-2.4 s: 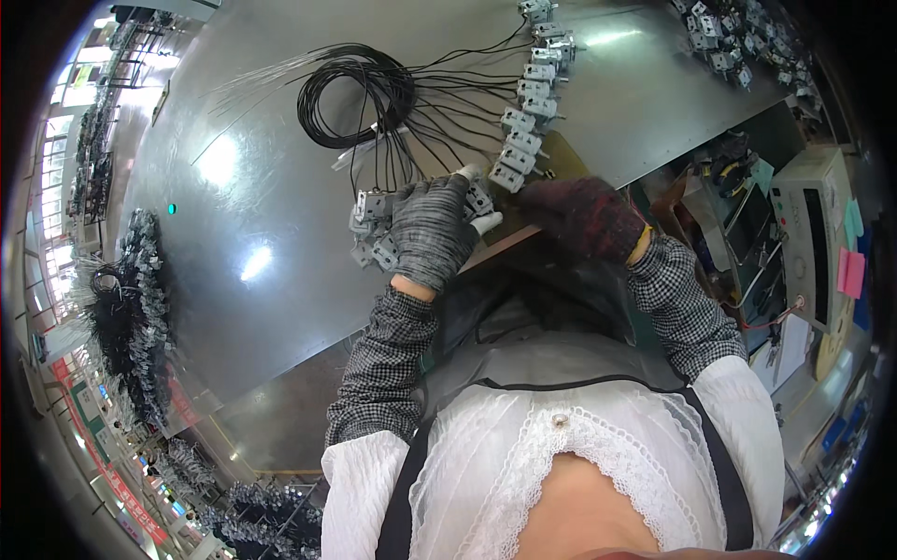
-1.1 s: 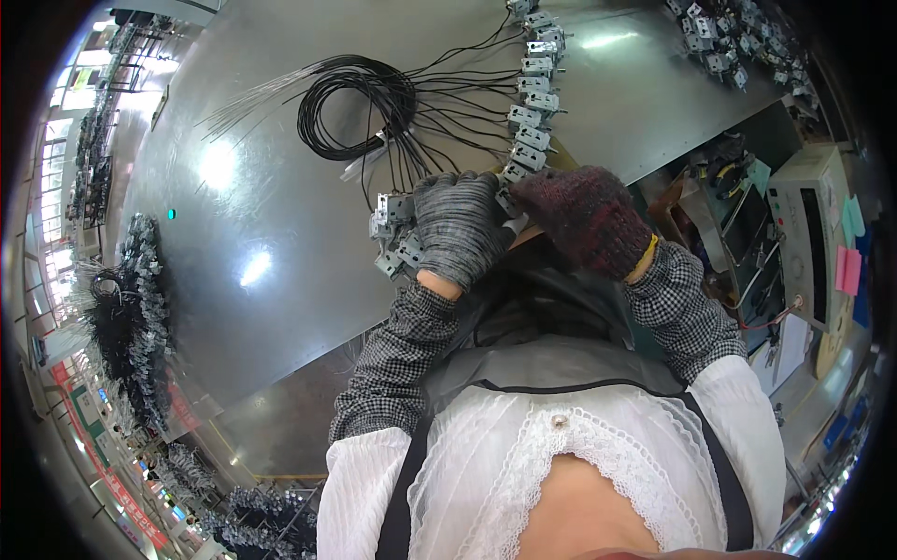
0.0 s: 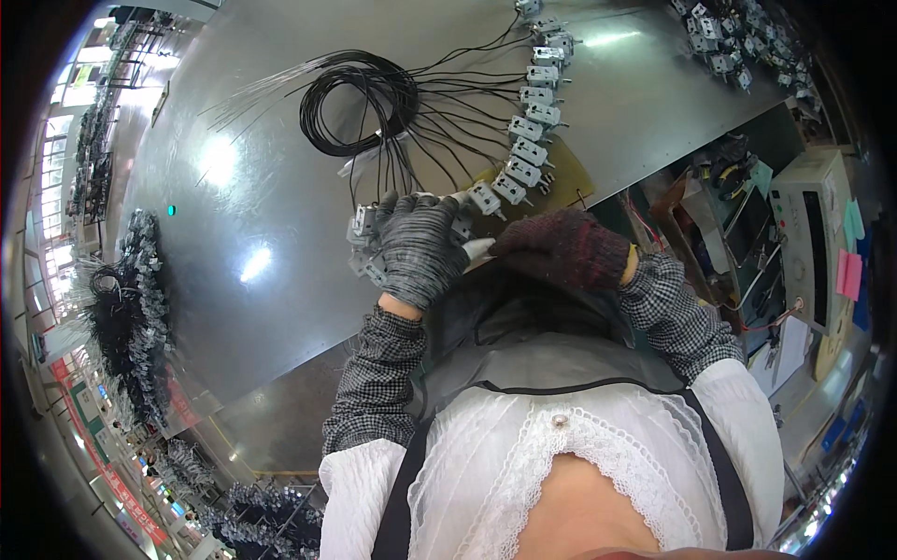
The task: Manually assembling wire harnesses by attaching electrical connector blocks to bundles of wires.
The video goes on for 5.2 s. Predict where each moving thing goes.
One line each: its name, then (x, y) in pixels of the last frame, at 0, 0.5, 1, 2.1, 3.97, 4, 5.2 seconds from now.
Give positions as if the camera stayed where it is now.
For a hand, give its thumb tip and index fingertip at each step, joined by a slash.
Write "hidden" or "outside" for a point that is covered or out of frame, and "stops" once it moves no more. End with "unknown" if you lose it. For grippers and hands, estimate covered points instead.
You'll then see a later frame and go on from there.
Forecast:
gray metal connector block: (460, 227) (475, 200) (495, 196) (541, 150) stops
gray metal connector block: hidden hidden hidden (446, 210) (508, 198) (508, 196) (528, 165)
left hand: (479, 244)/(451, 200) (484, 219)/(473, 184) (493, 221)/(479, 182) (471, 223)/(449, 177) (515, 221)/(488, 183) (516, 220)/(489, 182) (418, 176)/(408, 142)
right hand: (514, 263)/(501, 248) (544, 187)/(531, 169) (527, 209)/(514, 193) (506, 238)/(489, 219) (536, 213)/(526, 198) (538, 212)/(528, 197) (517, 245)/(504, 224)

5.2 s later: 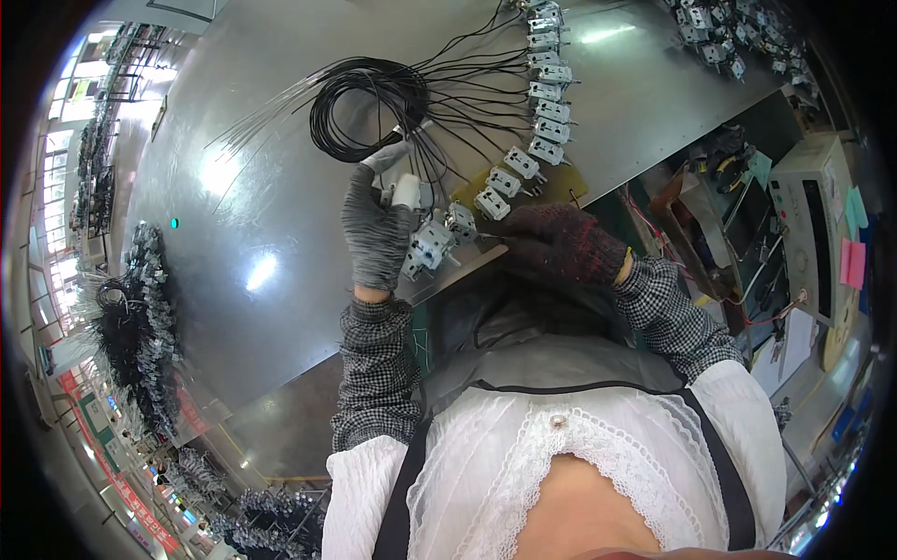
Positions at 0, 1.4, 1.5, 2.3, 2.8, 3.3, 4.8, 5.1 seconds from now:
gray metal connector block: hidden (458, 195) (456, 190) (477, 209) (499, 201) (505, 202) (483, 160) (483, 160)
left hand: (411, 184)/(400, 150) (466, 203)/(456, 176) (466, 201)/(456, 173) (494, 226)/(481, 196) (510, 223)/(486, 189) stops
right hand: (512, 247)/(498, 227) (533, 213)/(523, 198) (526, 237)/(516, 223) (529, 202)/(520, 185) (533, 219)/(519, 198) (535, 218)/(518, 194) (526, 216)/(513, 195) (535, 217)/(521, 199)

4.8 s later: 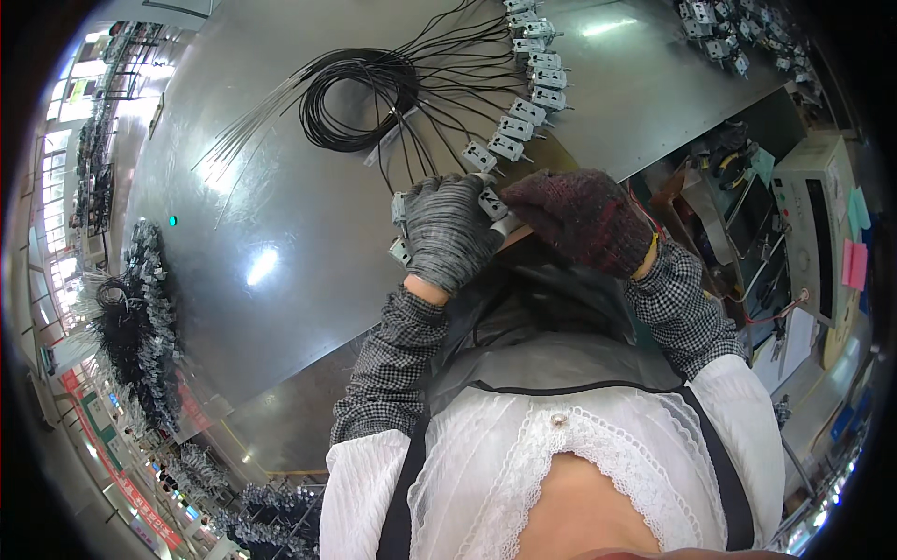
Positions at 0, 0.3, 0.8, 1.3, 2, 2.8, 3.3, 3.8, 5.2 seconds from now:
gray metal connector block: (492, 204) (498, 199) (501, 199) (484, 192) (510, 162) stops
gray metal connector block: (399, 207) (399, 207) (399, 207) (404, 206) (468, 185) (481, 200) (497, 195) (502, 194) (500, 158)
left hand: (500, 222)/(484, 183) (504, 220)/(486, 183) (506, 215)/(488, 185) (432, 216)/(410, 174) (487, 193)/(458, 151) (502, 215)/(482, 182) (515, 217)/(492, 178) (516, 214)/(492, 176) (507, 220)/(491, 177)
right hand: (524, 212)/(510, 191) (533, 214)/(519, 194) (529, 212)/(520, 195) (505, 237)/(493, 222) (535, 196)/(524, 178) (535, 195)/(528, 178) (530, 210)/(521, 194) (527, 204)/(517, 189) (521, 209)/(510, 190)

